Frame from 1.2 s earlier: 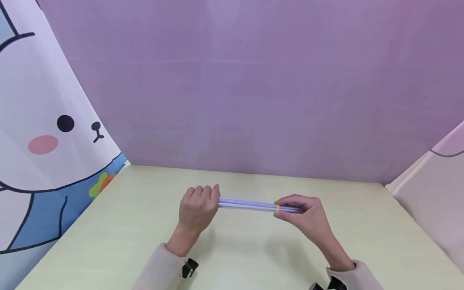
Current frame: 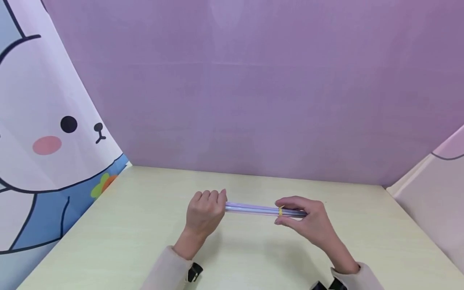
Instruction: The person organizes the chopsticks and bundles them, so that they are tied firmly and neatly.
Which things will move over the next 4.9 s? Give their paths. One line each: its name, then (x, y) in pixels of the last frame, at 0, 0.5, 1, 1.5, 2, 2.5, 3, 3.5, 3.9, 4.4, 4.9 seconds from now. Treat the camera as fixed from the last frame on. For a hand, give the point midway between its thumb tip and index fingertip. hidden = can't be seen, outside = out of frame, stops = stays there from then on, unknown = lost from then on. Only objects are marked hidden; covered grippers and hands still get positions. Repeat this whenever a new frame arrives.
bundle of pastel purple chopsticks: (252, 209) (254, 213) (252, 211) (253, 214) (255, 214) (264, 220) (258, 216) (264, 222) (260, 217) (264, 223) (255, 214)
yellow rubber band: (281, 212) (278, 216) (278, 213) (275, 219) (275, 216) (272, 216) (270, 216) (267, 217) (266, 217) (265, 224) (256, 215)
left hand: (218, 192) (220, 199) (217, 197) (219, 200) (223, 198) (233, 201) (226, 201) (233, 203) (229, 201) (234, 206) (226, 199)
right hand: (276, 214) (268, 219) (275, 217) (265, 222) (270, 220) (257, 224) (262, 220) (254, 222) (263, 222) (255, 226) (274, 218)

